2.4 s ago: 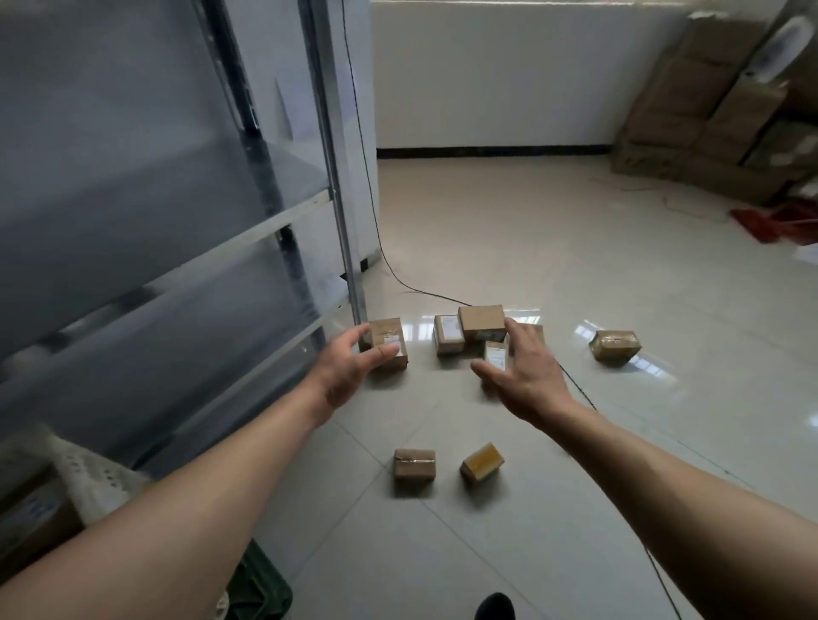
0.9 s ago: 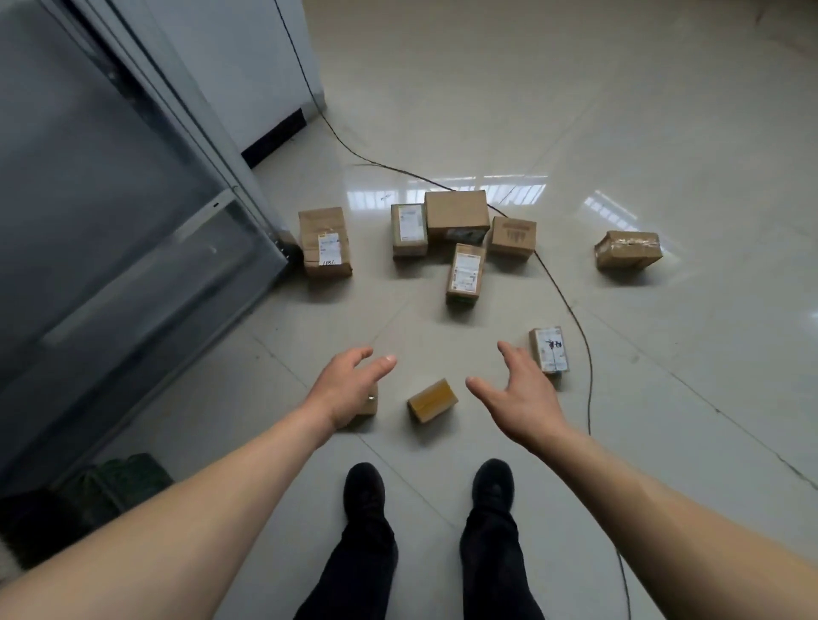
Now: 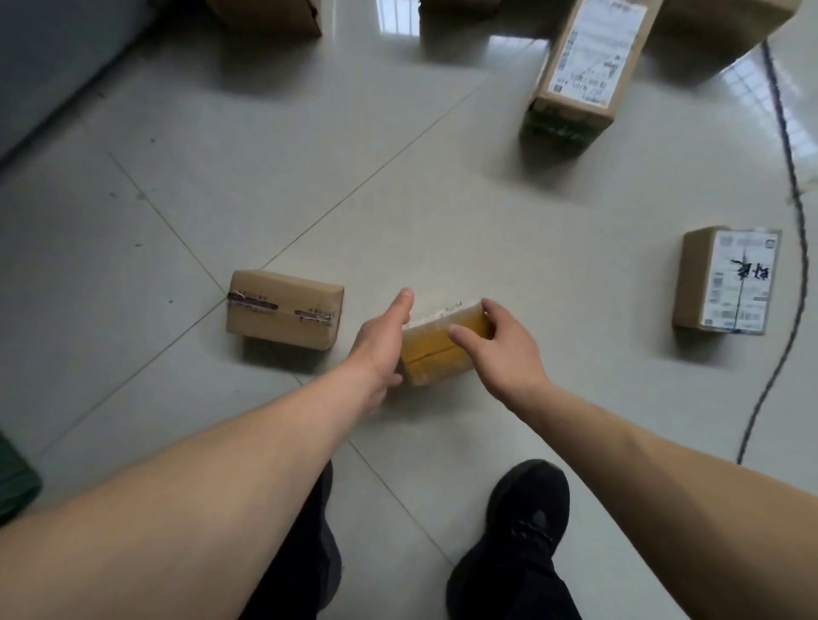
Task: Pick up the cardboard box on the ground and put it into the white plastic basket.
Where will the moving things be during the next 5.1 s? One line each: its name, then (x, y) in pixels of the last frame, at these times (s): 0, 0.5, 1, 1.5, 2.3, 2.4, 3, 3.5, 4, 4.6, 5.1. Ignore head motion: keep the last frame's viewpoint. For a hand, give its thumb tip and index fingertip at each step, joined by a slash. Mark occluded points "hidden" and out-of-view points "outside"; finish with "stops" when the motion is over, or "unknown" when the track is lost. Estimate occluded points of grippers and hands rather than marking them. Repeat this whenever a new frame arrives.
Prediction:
small yellow-taped box with handwritten label: (442, 345) (452, 365) (351, 321) hidden hidden hidden hidden hidden hidden hidden hidden
left hand: (407, 287)/(415, 313) (407, 314)/(416, 336) (183, 180)/(298, 275) unknown
right hand: (456, 323)/(476, 309) (489, 323)/(486, 338) (473, 222)/(441, 275) unknown

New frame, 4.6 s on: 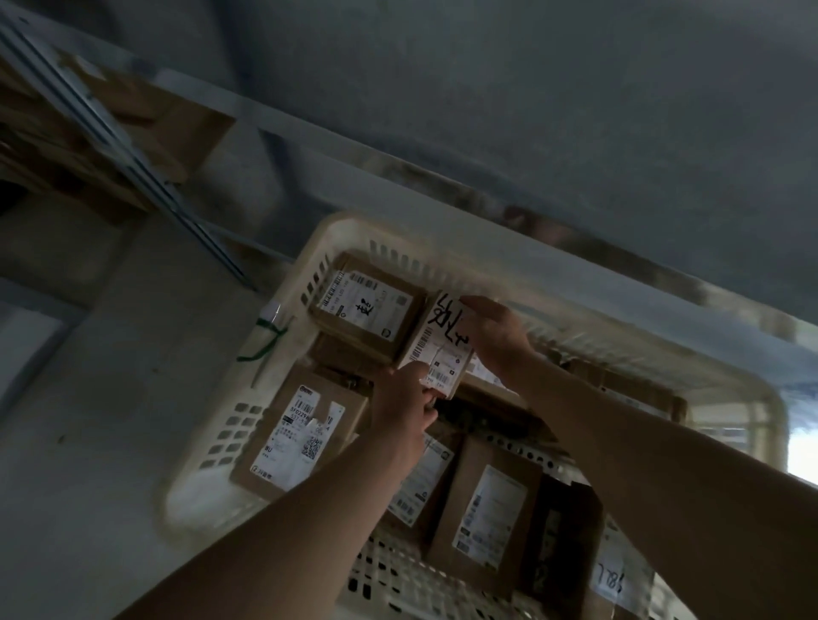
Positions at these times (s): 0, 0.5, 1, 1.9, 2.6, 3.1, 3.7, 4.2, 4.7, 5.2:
left hand: (426, 372)/(420, 367) (430, 370)/(432, 369) (427, 369)/(418, 367) outside/(812, 614) outside outside outside outside outside outside
right hand: (460, 319)/(456, 304) (451, 346)/(444, 303) (449, 339)/(463, 315) outside unknown

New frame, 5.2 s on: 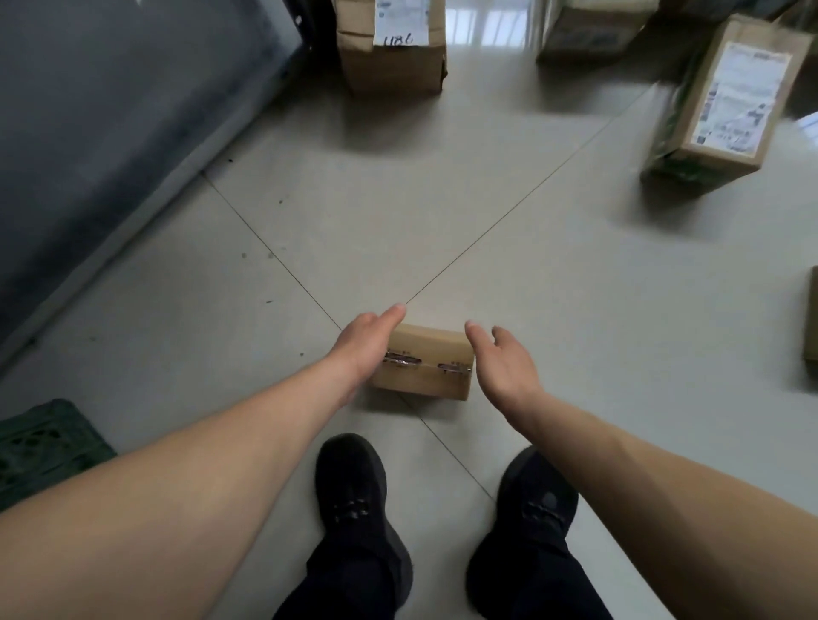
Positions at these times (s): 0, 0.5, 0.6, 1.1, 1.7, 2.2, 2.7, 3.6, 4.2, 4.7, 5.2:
small brown box with dark taped seam: (426, 362) (440, 347) (440, 348) (440, 340) hidden hidden hidden hidden hidden hidden hidden
left hand: (404, 298)/(392, 318) (384, 309)/(384, 327) (389, 308)/(394, 323) (379, 279)/(401, 312) unknown
right hand: (468, 317)/(486, 329) (506, 339)/(506, 344) (499, 328)/(501, 334) (501, 292)/(494, 307) unknown

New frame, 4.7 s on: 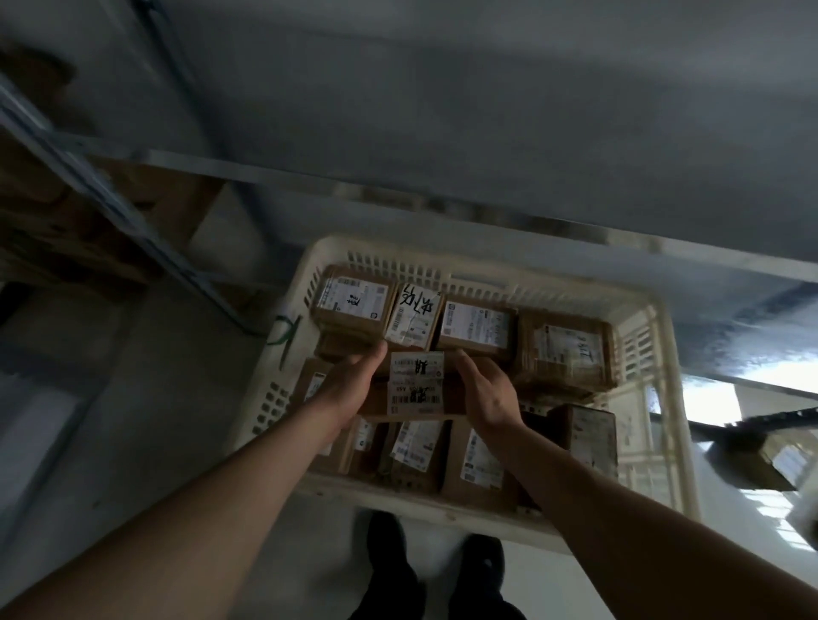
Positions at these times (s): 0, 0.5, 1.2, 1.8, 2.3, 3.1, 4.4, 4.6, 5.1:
small brown box with dark taped seam: (414, 385) (342, 390) (309, 402) (306, 402) (312, 403) (334, 438) hidden hidden hidden
left hand: (384, 341)/(397, 366) (341, 345)/(340, 371) (317, 403)/(318, 401) (308, 403)/(311, 390) (320, 400)/(324, 392) (554, 356)/(533, 366) outside outside outside
right hand: (456, 349)/(449, 363) (384, 355)/(379, 374) (329, 410)/(322, 393) (313, 423)/(302, 379) (334, 397)/(352, 361) (593, 352)/(575, 343) outside outside outside

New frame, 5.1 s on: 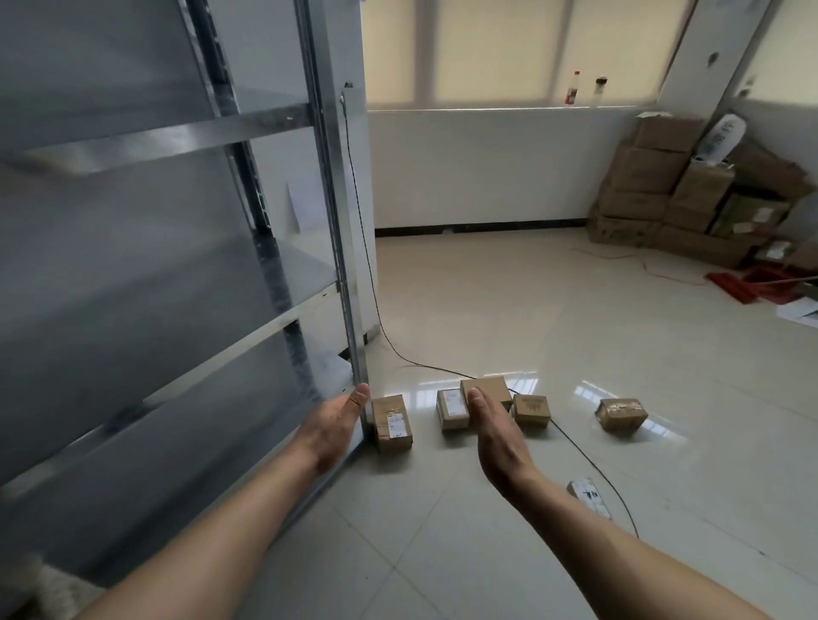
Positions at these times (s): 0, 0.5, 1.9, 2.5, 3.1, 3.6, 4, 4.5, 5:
oblong labeled cardboard box with green side: (502, 440) (502, 440) (502, 440) (502, 440) (502, 440) (498, 443) (497, 433) (480, 374) (452, 323)
left hand: (364, 382)/(368, 392) (452, 317)/(444, 349) (508, 284)/(501, 301) (490, 338)/(489, 356) (481, 418)/(485, 436) (473, 427)/(470, 435) (475, 414)/(485, 423) (456, 353)/(464, 370) (430, 307)/(442, 319)
right hand: (471, 385)/(460, 394) (532, 338)/(525, 346) (561, 285)/(559, 295) (528, 332)/(529, 338) (499, 399)/(502, 399) (511, 424)/(518, 428) (508, 417)/(510, 427) (495, 343)/(497, 356) (467, 279)/(467, 296)

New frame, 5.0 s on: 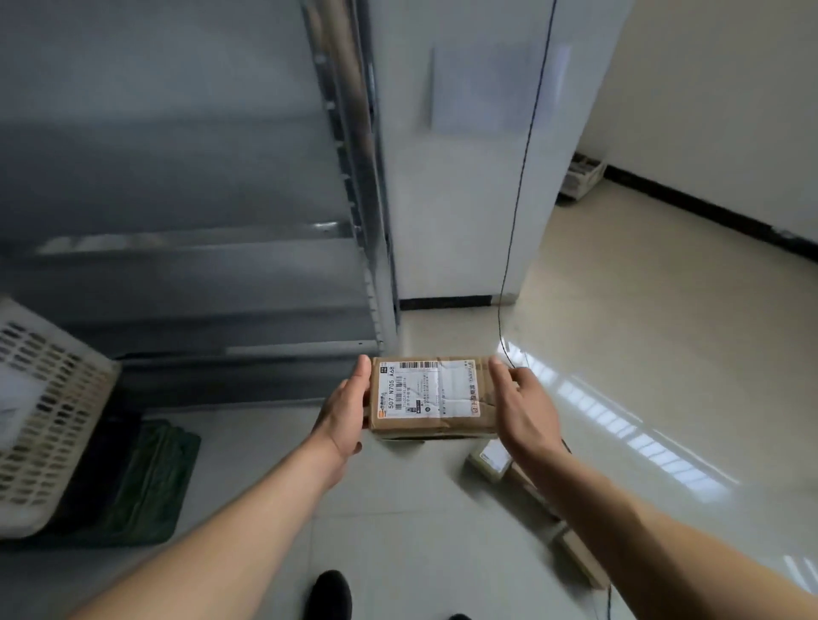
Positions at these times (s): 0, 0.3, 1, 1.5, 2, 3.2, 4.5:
oblong labeled cardboard box with green side: (432, 395) (287, 384) outside outside outside outside outside
left hand: (363, 356)/(393, 383) (176, 345)/(241, 374) outside outside outside outside outside
right hand: (496, 353)/(492, 377) (352, 326)/(366, 353) outside outside outside outside outside

